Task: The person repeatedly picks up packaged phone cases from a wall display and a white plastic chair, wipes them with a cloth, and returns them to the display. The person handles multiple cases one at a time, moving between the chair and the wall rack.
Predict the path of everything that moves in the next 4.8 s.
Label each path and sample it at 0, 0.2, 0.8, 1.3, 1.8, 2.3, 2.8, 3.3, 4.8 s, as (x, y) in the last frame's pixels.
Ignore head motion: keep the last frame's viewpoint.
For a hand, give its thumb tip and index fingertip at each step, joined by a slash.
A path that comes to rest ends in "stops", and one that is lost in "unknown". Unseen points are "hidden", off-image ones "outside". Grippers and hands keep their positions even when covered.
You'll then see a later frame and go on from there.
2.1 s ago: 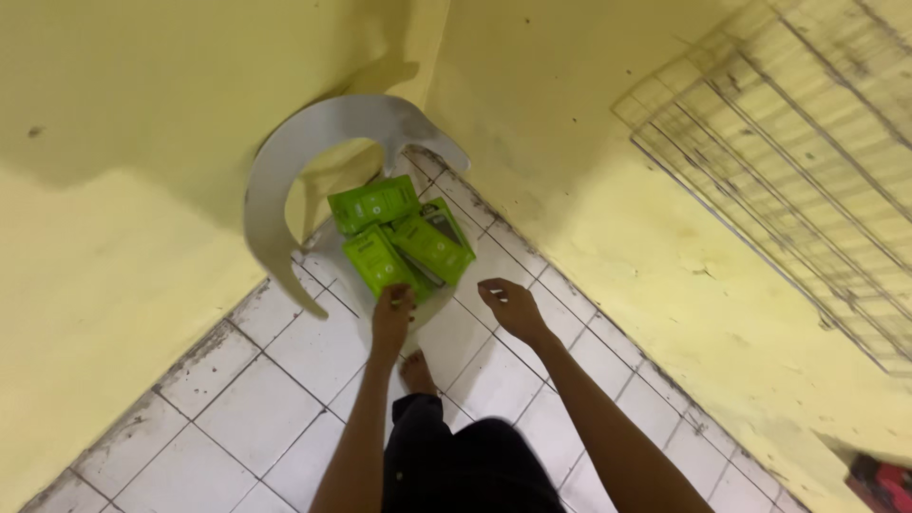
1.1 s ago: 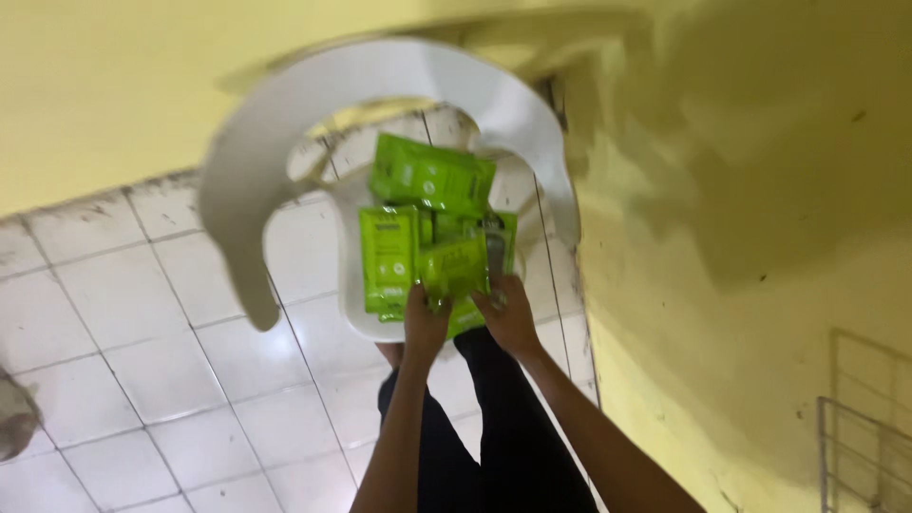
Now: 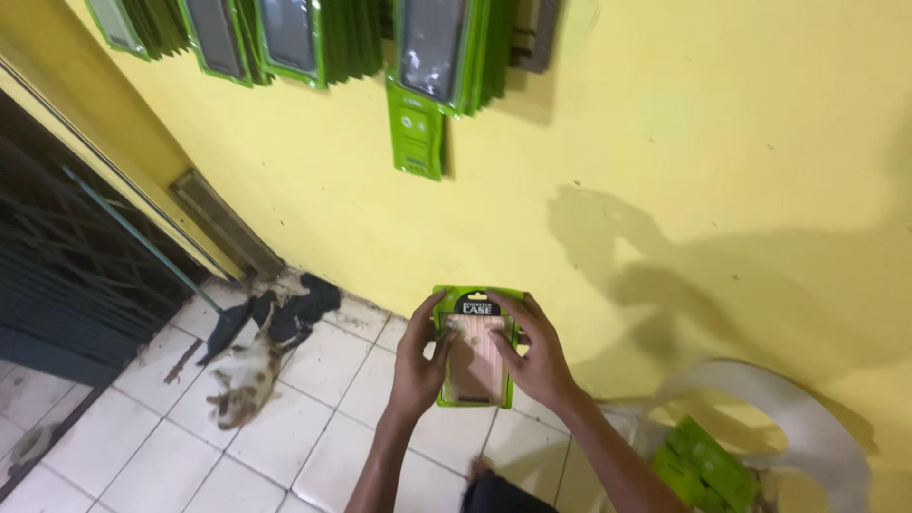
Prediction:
pink phone case in green packaging: (475, 346) (452, 274) (409, 152) (416, 139) (409, 132) (417, 136) stops
pink phone case in green packaging: (681, 479) (681, 479) (681, 479) (681, 479) (681, 479) (681, 479) (681, 479) (681, 479) (634, 496)
left hand: (455, 335)/(442, 290) (435, 271)/(429, 226) (411, 165)/(418, 132) (426, 153)/(429, 141) (423, 147)/(424, 140) (444, 293)/(455, 273) (561, 436)/(570, 436) (656, 475)/(659, 456) (591, 506)/(614, 484)
right hand: (491, 333)/(488, 290) (469, 266)/(464, 225) (435, 165)/(440, 129) (447, 155)/(454, 123) (452, 158)/(457, 121) (466, 321)/(492, 290) (613, 510)/(652, 506) outside (659, 468)/(658, 439)

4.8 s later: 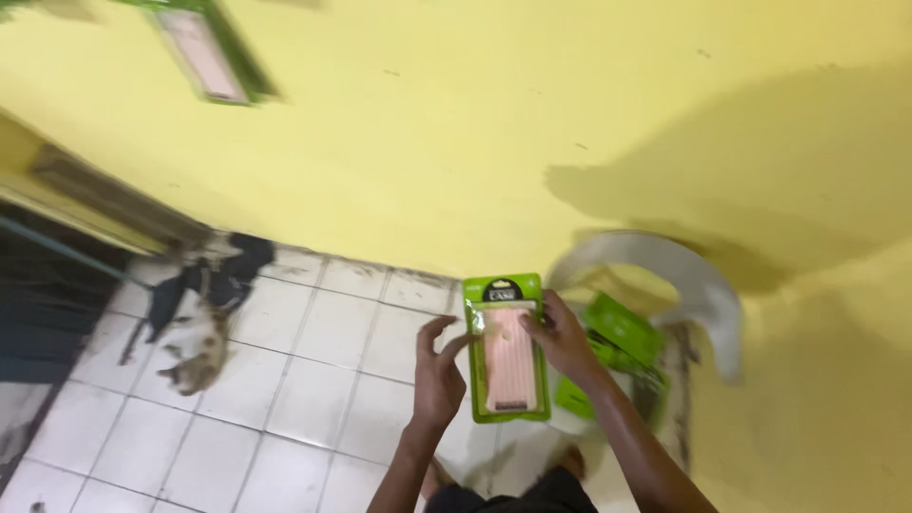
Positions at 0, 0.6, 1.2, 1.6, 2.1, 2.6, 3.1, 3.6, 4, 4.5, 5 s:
pink phone case in green packaging: (506, 349) (342, 210) (327, 90) (338, 71) (334, 62) (323, 55) (278, 20) stops
black phone case in green packaging: (624, 328) (624, 328) (624, 328) (624, 328) (624, 328) (624, 328) (624, 328) (624, 328) (624, 328) (651, 327) (630, 333)
left hand: (457, 361)/(471, 338) (293, 188)/(285, 147) (278, 54)/(274, 20) (300, 46)/(305, 43) (282, 24)/(283, 10) (277, 56)/(270, 32) (441, 256)/(453, 246) (602, 362)/(608, 356) (616, 356)/(620, 340) (626, 327)/(614, 303) (617, 329)/(599, 318)
right hand: (517, 320)/(520, 297) (336, 192)/(319, 147) (311, 59)/(302, 14) (316, 39)/outside (316, 28)/outside (317, 89)/(320, 43) (476, 290)/(493, 274) (649, 429)/(673, 421) (683, 419)/(700, 410) (673, 356)/(698, 352) (658, 358)/(662, 355)

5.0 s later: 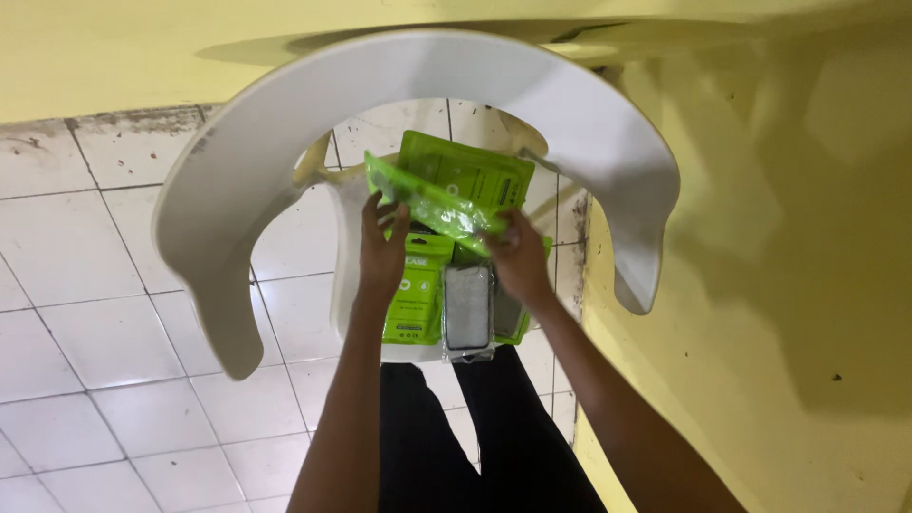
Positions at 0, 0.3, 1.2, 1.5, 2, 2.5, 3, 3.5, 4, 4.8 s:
black phone case in green packaging: (435, 204) (377, 319) outside hidden hidden hidden hidden hidden hidden hidden
left hand: (403, 214)/(379, 194) (359, 327)/(364, 287) unknown
right hand: (482, 237)/(491, 224) (407, 434)/(401, 408) unknown

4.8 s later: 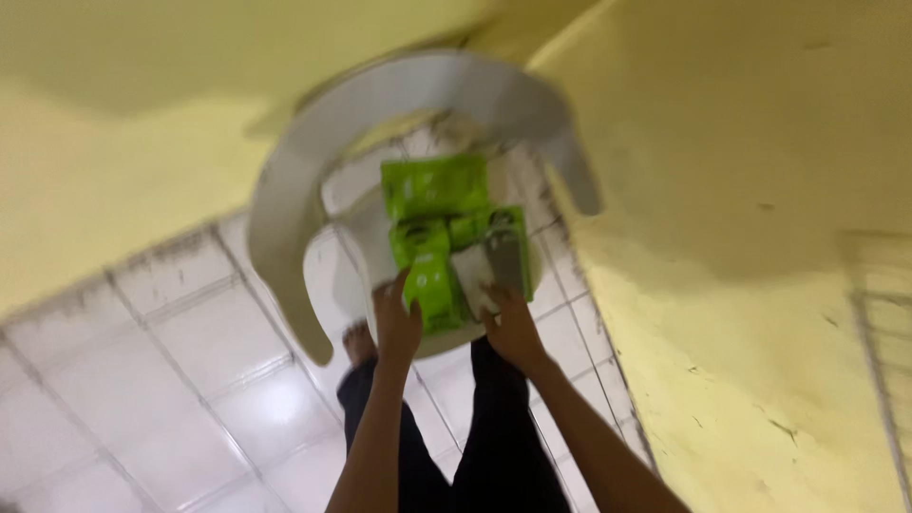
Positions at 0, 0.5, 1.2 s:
left hand: (417, 300)/(406, 270) (460, 286)/(418, 270) (460, 283)/(413, 269)
right hand: (484, 310)/(483, 285) (488, 303)/(475, 280) (459, 191)/(457, 143)

